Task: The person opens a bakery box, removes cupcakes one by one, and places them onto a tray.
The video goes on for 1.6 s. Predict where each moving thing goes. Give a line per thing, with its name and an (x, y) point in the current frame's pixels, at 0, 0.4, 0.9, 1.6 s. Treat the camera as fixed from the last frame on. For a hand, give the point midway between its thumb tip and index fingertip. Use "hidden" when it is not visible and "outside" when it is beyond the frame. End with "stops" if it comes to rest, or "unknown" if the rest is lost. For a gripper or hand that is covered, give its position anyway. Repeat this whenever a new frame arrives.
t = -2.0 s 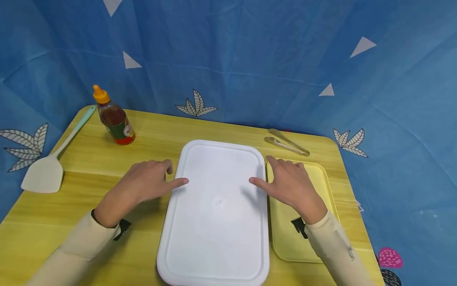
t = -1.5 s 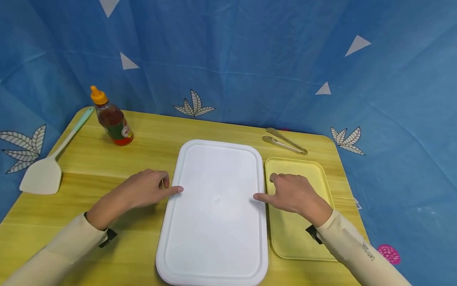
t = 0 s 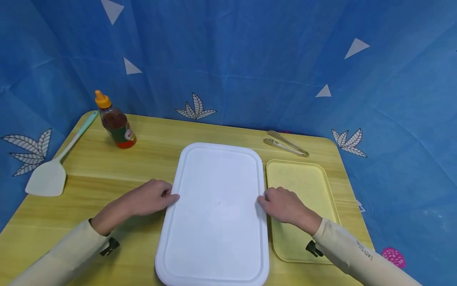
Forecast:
white plastic box lid: (216, 208) (212, 208) (195, 208) (165, 207)
left hand: (174, 199) (169, 198) (154, 195) (125, 192)
right hand: (267, 201) (262, 200) (249, 196) (221, 196)

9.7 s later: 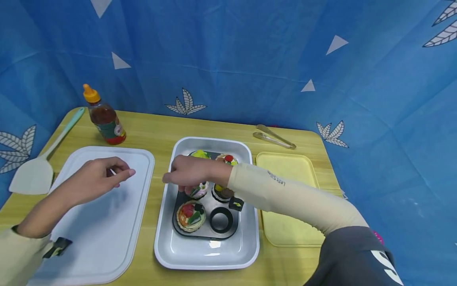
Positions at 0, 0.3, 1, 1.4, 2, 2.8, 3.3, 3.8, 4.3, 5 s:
cream cupcake with strawberry and orange topping: (191, 216) (191, 216) (191, 216) (191, 216) (190, 215) (189, 216) (189, 216) (189, 214) (189, 211) (210, 184)
left hand: (137, 172) (154, 181) (173, 178) stops
right hand: (173, 183) (182, 183) (190, 190) (190, 198) (191, 210) (190, 218) (191, 216) (191, 213) (191, 211) (211, 184)

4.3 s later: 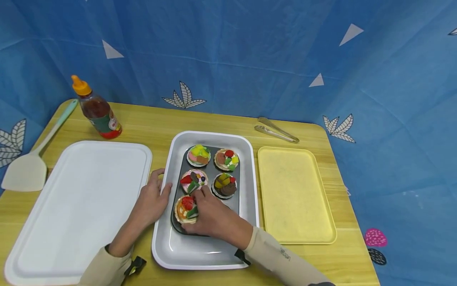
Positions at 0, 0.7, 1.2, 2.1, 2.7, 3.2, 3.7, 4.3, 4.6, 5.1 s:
cream cupcake with strawberry and orange topping: (188, 210) (209, 182) (246, 150) (275, 144) (276, 149) stops
right hand: (190, 209) (211, 182) (244, 151) (274, 146) (275, 151) (274, 152) (276, 149) (276, 142) (270, 141) (248, 146)

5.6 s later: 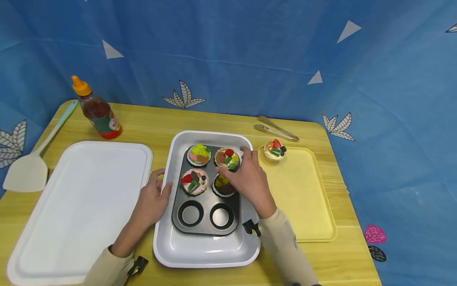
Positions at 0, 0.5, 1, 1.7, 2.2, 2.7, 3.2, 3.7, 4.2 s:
chocolate cupcake with yellow topping: (224, 184) (224, 184) (224, 183) (224, 183) (224, 182) (225, 183) (225, 181) (226, 180) (229, 177)
right hand: (231, 157) (225, 173) (224, 178) (224, 181) (226, 181) (226, 180) (226, 179) (226, 181) (230, 177)

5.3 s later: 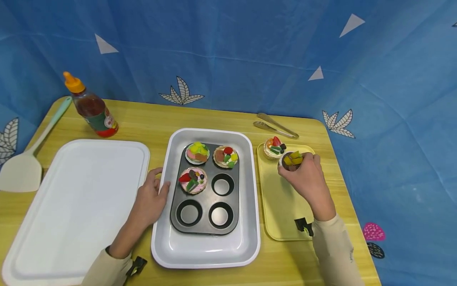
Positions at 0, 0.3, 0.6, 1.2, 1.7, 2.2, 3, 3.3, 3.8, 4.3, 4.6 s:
chocolate cupcake with yellow topping: (292, 161) (302, 158) (304, 157) (305, 153) stops
right hand: (291, 163) (301, 161) (303, 159) (304, 155) (303, 154) (303, 154) (303, 151) (304, 149) (310, 148) (291, 143) (269, 143)

